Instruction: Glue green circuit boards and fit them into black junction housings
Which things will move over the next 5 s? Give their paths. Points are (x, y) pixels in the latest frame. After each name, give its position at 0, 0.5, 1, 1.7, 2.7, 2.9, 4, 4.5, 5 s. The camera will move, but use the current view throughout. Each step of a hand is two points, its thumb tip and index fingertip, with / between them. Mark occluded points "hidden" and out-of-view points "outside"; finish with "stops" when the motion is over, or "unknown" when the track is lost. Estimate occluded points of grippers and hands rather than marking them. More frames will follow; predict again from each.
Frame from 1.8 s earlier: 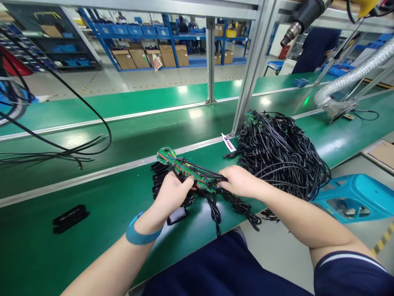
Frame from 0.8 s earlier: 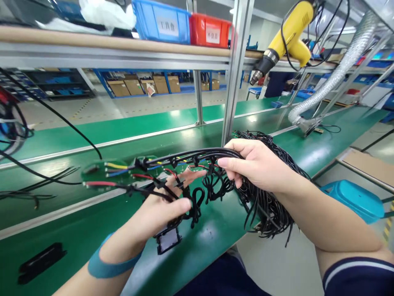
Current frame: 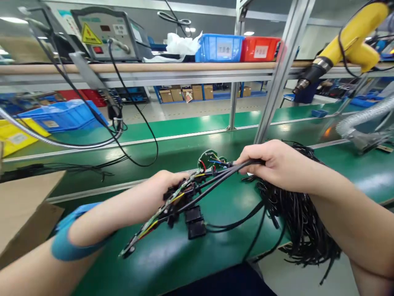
strip of green circuit boards with black cables: (169, 201) (183, 251) (180, 253) (173, 269) stops
round green circuit board with black cables: hidden hidden hidden (181, 205) (192, 203) (191, 198) (158, 181) (163, 184) (168, 178)
right hand: (245, 169)/(239, 173) (212, 216)/(201, 215) (201, 207)/(199, 208) (185, 216)/(188, 204) (192, 212)/(198, 214) (192, 214)/(199, 217) unknown

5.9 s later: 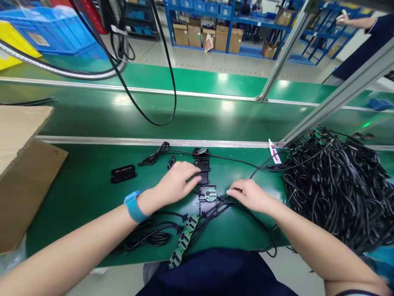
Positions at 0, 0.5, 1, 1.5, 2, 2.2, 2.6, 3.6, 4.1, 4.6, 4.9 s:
strip of green circuit boards with black cables: (184, 240) (184, 240) (184, 240) (184, 240) (182, 248) (181, 247) (184, 247) (180, 252) (180, 252) (181, 254) (185, 248)
round green circuit board with black cables: (210, 194) (203, 184) (178, 148) (198, 164) stops
left hand: (199, 178)/(202, 170) (204, 191)/(204, 179) (180, 158)/(178, 145) (196, 177)/(192, 170) (194, 239)/(185, 226) (192, 249)/(182, 227) (191, 244)/(180, 245) (185, 177)/(181, 179) (185, 179)/(183, 179) (187, 249)/(184, 236) (189, 244)/(183, 244)
right hand: (229, 190)/(231, 194) (237, 199)/(239, 199) (274, 158)/(278, 162) (237, 187)/(237, 188) (185, 233)/(197, 221) (185, 241)/(198, 227) (191, 231)/(191, 223) (259, 156)/(263, 159) unknown

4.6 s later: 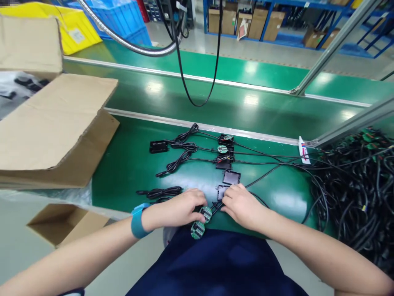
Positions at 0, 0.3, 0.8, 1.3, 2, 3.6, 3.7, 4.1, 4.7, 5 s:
round green circuit board with black cables: hidden hidden (206, 191) (201, 174) (230, 176) (228, 166) stops
round green circuit board with black cables: hidden hidden (204, 222) (204, 222) (204, 222) (218, 209) (219, 207) (225, 207) (222, 198) (223, 199)
white glue tube: (303, 151) (303, 151) (303, 151) (303, 151) (303, 151) (303, 151) (303, 151) (303, 151) (301, 143) (302, 136)
left hand: (209, 218)/(206, 208) (210, 214)/(205, 213) (211, 197)/(204, 195) (206, 178)/(198, 177) (225, 188)/(220, 180) (217, 222)/(210, 199) (218, 222)/(210, 196) (227, 212)/(228, 195) (225, 223)/(228, 191) (223, 216)/(222, 195)
right hand: (220, 211)/(225, 208) (212, 216)/(217, 207) (238, 189)/(235, 187) (327, 169)/(320, 166) (247, 208)/(247, 192) unknown

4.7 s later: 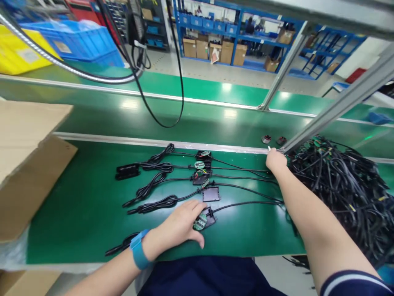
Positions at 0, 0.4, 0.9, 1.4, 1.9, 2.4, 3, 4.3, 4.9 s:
white glue tube: (271, 151) (269, 146) (245, 204) (239, 209) (231, 203) (215, 221) (210, 224) (205, 232) (211, 232)
left hand: (205, 249)/(208, 210) (204, 240)/(202, 216) (204, 233)/(207, 212) (194, 224)/(194, 223) (192, 225)/(194, 222) (193, 221)/(191, 226) stops
right hand: (271, 158)/(272, 154) (269, 154)/(267, 149) (245, 206)/(246, 188) (240, 209)/(234, 205) (235, 203)/(234, 198) (213, 227)/(206, 220) (210, 226)/(201, 221) (207, 232)/(197, 227) (213, 233)/(204, 227)

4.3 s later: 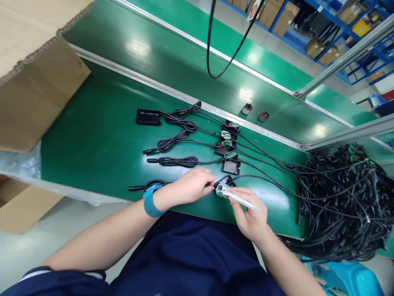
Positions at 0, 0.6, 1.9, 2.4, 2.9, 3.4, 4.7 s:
round green circuit board with black cables: (230, 155) (230, 155) (231, 160) stops
white glue tube: (243, 201) (245, 203) (265, 164) (246, 150) (239, 149) (246, 150) (239, 154)
left hand: (213, 187)/(210, 191) (213, 186)/(210, 191) (219, 163)/(221, 160) (219, 165)/(220, 164) stops
right hand: (232, 201)/(229, 193) (237, 203)/(233, 195) (253, 167)/(253, 158) (237, 153)/(233, 153) (233, 153)/(230, 153) (239, 154)/(236, 154) (232, 158)/(228, 159)

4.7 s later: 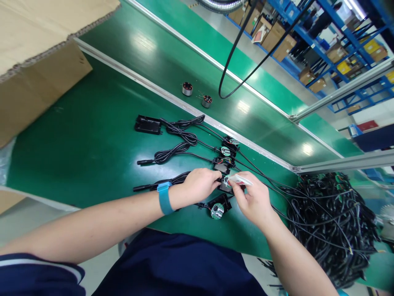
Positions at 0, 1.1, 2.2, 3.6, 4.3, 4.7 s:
white glue tube: (241, 179) (249, 181) (274, 160) (258, 160) (246, 158) (249, 161)
left hand: (219, 182)/(221, 183) (218, 183)/(219, 182) (217, 162)/(214, 165) stops
right hand: (233, 182)/(229, 182) (241, 183)/(237, 183) (267, 158)/(264, 162) (249, 160)/(245, 164) (239, 160)/(235, 163) (241, 163)/(237, 165)

